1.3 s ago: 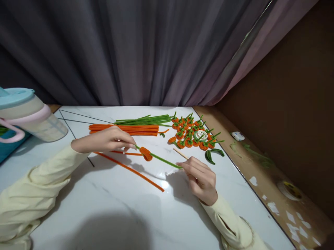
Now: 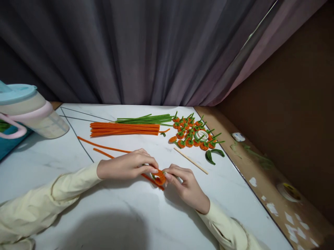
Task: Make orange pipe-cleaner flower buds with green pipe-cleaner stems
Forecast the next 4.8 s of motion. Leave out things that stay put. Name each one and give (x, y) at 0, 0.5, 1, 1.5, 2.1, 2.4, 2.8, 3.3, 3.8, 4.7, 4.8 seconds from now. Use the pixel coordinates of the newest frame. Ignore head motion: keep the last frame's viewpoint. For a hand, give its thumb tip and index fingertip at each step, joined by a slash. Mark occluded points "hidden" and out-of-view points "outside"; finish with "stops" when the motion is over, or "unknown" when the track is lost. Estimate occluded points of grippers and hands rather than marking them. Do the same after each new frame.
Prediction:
orange pipe-cleaner bud with green stem: (160, 178) (164, 177) (162, 173) (160, 169) (158, 180) (159, 173) (159, 172) (164, 181) (163, 182) (163, 175) (164, 176)
left hand: (156, 170)/(158, 174) (158, 172)/(157, 178) (155, 166)/(164, 169) (150, 165)/(158, 168) (163, 171)/(163, 177) (162, 176)/(163, 172) (161, 168)/(161, 164) (164, 190)/(165, 177) (166, 179)/(161, 187) (165, 183)/(162, 184) (164, 184)/(163, 185)
right hand: (165, 172)/(159, 178) (169, 170)/(164, 176) (178, 171)/(168, 171) (186, 167)/(182, 169) (177, 166)/(173, 168) (178, 166)/(174, 169) (169, 176)/(165, 165) (172, 185)/(166, 176) (164, 180)/(164, 181) (165, 179)/(164, 176) (165, 180)/(166, 176)

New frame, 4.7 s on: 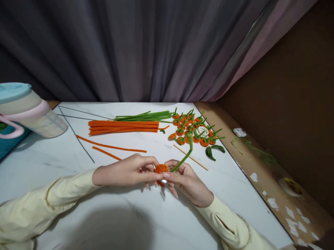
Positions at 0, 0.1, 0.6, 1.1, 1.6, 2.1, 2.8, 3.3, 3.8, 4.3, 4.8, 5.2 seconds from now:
orange pipe-cleaner bud with green stem: (162, 170) (163, 171) (164, 180) (159, 180) (157, 178) (158, 180) (162, 173) (159, 168) (155, 169) (155, 167) (155, 170) (149, 172)
left hand: (163, 178)/(161, 179) (162, 179)/(161, 180) (156, 182)/(160, 182) (161, 192)/(168, 172) (158, 188)/(161, 178) (158, 191)/(163, 179) (149, 143)/(150, 132) (163, 170)/(161, 168) (157, 170)/(154, 171) (158, 166)/(154, 167) (157, 168)/(154, 169) (148, 170)/(149, 173)
right hand: (163, 174)/(163, 171) (163, 175)/(164, 172) (163, 190)/(166, 179) (166, 184)/(160, 185) (171, 184)/(157, 182) (164, 188)/(159, 182) (166, 180)/(160, 177) (161, 174)/(162, 165) (157, 174)/(163, 168) (157, 173)/(159, 179) (157, 175)/(158, 176) (171, 156)/(160, 162)

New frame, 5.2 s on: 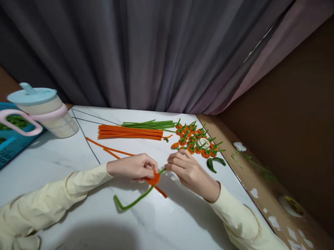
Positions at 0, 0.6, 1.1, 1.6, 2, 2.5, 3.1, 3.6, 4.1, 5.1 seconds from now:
orange pipe-cleaner bud with green stem: (154, 178) (153, 175) (153, 174) (153, 176) (153, 180) (156, 161) (156, 164) (159, 165) (153, 180) (156, 174)
left hand: (153, 177)/(154, 180) (153, 174)/(150, 178) (153, 175)/(151, 179) (152, 177)/(153, 181) (153, 181)/(154, 184) (159, 161)/(160, 164) (161, 152)/(159, 164) (159, 151)/(162, 156) (152, 181)/(153, 185) (156, 172)/(158, 178)
right hand: (175, 165)/(164, 170) (172, 161)/(166, 173) (170, 164)/(162, 173) (170, 163)/(164, 173) (167, 165)/(160, 176) (167, 156)/(164, 152) (158, 170)/(161, 187) (161, 170)/(163, 187) (155, 180)/(167, 195) (160, 176)/(171, 193)

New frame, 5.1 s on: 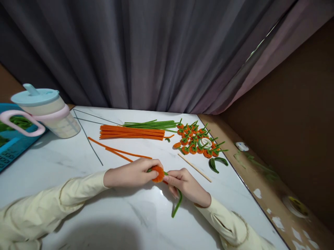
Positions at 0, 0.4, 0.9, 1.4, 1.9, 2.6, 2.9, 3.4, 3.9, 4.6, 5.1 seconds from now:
orange pipe-cleaner bud with green stem: (158, 174) (159, 172) (162, 172) (161, 173) (162, 173) (166, 172) (166, 172) (166, 173) (166, 168) (166, 170) (164, 171)
left hand: (158, 172)/(160, 178) (160, 170)/(162, 174) (164, 171)/(162, 170) (164, 169)/(162, 170) (164, 168)/(162, 166) (161, 168)/(162, 171) (163, 166)/(160, 172) (164, 171)/(158, 180) (165, 169)/(158, 179) (165, 169)/(160, 178) (165, 174)/(163, 183)
right hand: (162, 176)/(174, 193) (164, 176)/(176, 192) (170, 172)/(165, 165) (163, 180)/(161, 171) (162, 178)/(160, 168) (166, 177)/(162, 168) (164, 175)/(162, 168) (164, 175)/(163, 172) (167, 171)/(164, 164) (168, 171)/(166, 167) (167, 168)/(163, 174)

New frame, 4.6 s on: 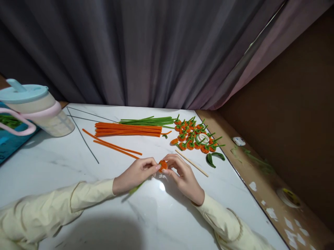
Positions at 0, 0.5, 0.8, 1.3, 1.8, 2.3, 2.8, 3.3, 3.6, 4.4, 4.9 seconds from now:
orange pipe-cleaner bud with green stem: (163, 166) (161, 168) (162, 169) (162, 171) (160, 164) (160, 166) (159, 167) (159, 169) (159, 169) (148, 152) (145, 158)
left hand: (161, 165)/(157, 174) (162, 171)/(160, 179) (161, 171)/(156, 180) (165, 166)/(162, 166) (162, 163)/(159, 162) (162, 162)/(164, 161) (161, 160)/(160, 162) (161, 163)/(160, 165) (162, 163)/(160, 165) (151, 146)/(150, 150) (148, 151)/(147, 157)
right hand: (165, 168)/(163, 163) (163, 164)/(160, 170) (163, 164)/(160, 170) (166, 165)/(166, 165) (162, 171)/(166, 169) (167, 168)/(163, 168) (166, 170)/(161, 169) (166, 171)/(161, 171) (166, 170)/(163, 171) (156, 158)/(152, 155) (158, 162)/(149, 160)

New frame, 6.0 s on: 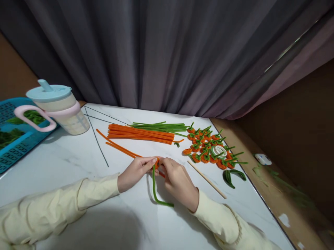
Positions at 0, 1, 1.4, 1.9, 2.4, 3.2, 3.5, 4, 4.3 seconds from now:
left hand: (159, 159)/(166, 162) (158, 158)/(156, 172) (158, 159)/(156, 173) (158, 159)/(156, 172) (159, 160)/(156, 174) (157, 158)/(161, 166) (158, 159)/(158, 171) (158, 161)/(163, 159) (158, 165)/(163, 160)
right hand: (166, 172)/(159, 170) (163, 170)/(157, 172) (164, 167)/(160, 169) (164, 168)/(157, 170) (166, 172)/(156, 173) (166, 168)/(158, 170) (164, 170)/(158, 173) (168, 171)/(174, 174) (168, 168)/(171, 182)

